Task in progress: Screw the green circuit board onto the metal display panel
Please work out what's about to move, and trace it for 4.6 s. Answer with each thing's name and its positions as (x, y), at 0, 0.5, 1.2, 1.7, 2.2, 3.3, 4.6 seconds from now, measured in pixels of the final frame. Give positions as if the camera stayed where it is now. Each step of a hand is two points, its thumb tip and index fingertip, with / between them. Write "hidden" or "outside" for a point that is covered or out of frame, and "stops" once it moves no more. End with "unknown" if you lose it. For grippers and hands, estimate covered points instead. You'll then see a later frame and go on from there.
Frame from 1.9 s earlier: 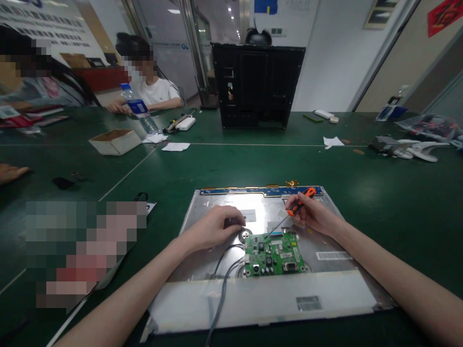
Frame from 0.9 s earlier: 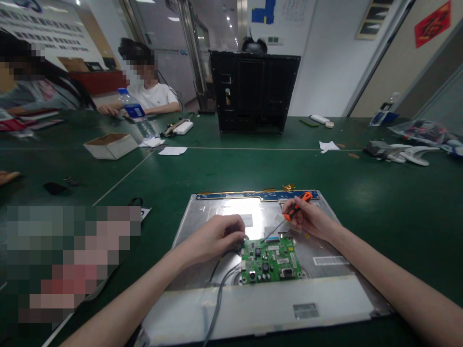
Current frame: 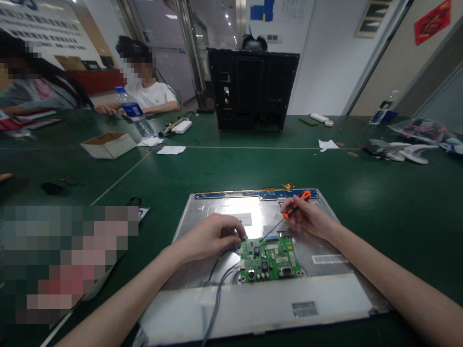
orange and black screwdriver: (288, 213) (286, 198) (259, 208) (249, 212) (253, 209) (249, 217) (247, 219)
right hand: (293, 196)/(284, 212) (286, 200)/(282, 199) (255, 219)/(264, 178) (248, 224)/(247, 186) (250, 221)/(255, 182) (246, 230)/(248, 196) (249, 229)/(243, 203)

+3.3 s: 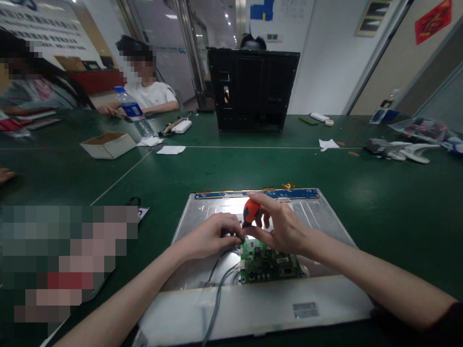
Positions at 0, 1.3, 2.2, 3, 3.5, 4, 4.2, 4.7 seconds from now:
right hand: (246, 230)/(247, 196) (248, 230)/(242, 204) (250, 228)/(242, 203) (251, 229)/(240, 203) (248, 229)/(240, 205) (248, 228)/(239, 203) stops

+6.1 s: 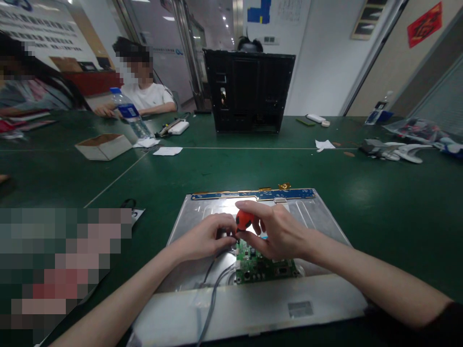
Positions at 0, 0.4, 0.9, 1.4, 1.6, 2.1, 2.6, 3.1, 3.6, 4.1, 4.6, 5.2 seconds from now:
right hand: (243, 232)/(235, 206) (247, 232)/(236, 210) (244, 230)/(235, 209) (248, 224)/(237, 202) (245, 225)/(234, 207) (246, 226)/(232, 210) (249, 227)/(231, 201) (248, 229)/(234, 210) (246, 230)/(239, 215) (249, 227)/(234, 210) (247, 232)/(237, 215) (244, 235)/(237, 217)

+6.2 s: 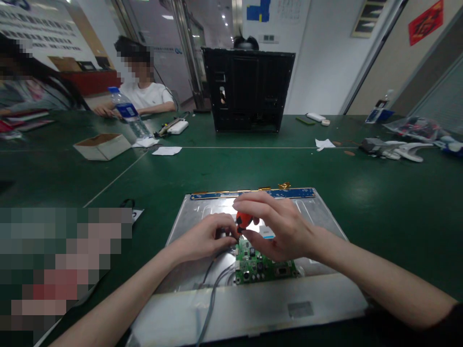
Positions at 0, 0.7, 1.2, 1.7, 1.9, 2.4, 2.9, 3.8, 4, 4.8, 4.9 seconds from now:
orange and black screwdriver: (242, 222) (241, 222) (241, 214) (243, 216) (245, 224) (250, 215) (239, 217) (245, 212) stops
left hand: (236, 239)/(236, 241) (236, 240)/(236, 241) (236, 239)/(237, 241) (237, 239)/(237, 241) (237, 239)/(236, 241) (236, 240)/(238, 241) (236, 240)/(235, 243) (236, 240)/(238, 243) (236, 240)/(238, 242) (224, 216)/(224, 218) (224, 215)/(223, 217)
right hand: (249, 231)/(234, 214) (247, 230)/(231, 212) (239, 220)/(234, 209) (246, 218)/(245, 216) (245, 231)/(249, 229) (245, 218)/(244, 215) (242, 221)/(235, 213) (229, 214)/(240, 214) (238, 220)/(237, 214) (242, 218)/(234, 212) (241, 217)/(234, 211)

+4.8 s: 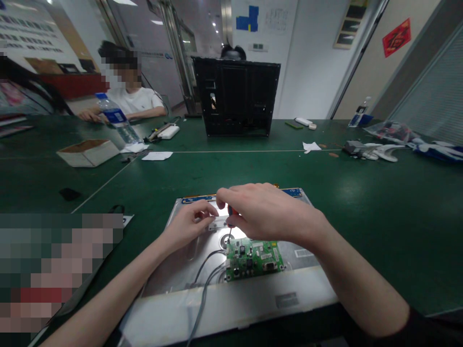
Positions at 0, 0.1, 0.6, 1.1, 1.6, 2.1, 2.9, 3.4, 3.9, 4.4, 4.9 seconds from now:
left hand: (215, 218)/(216, 220) (215, 216)/(215, 219) (220, 230)/(216, 234) (222, 228)/(218, 235) (225, 234)/(225, 239) (226, 241)/(227, 242) stops
right hand: (230, 217)/(223, 212) (229, 216)/(223, 211) (223, 214)/(224, 210) (231, 221)/(223, 214) (228, 228)/(220, 219) (221, 220)/(219, 212) (228, 227)/(217, 218) (227, 223)/(219, 215) (225, 220)/(220, 212) (227, 223)/(217, 215) (231, 229)/(217, 219)

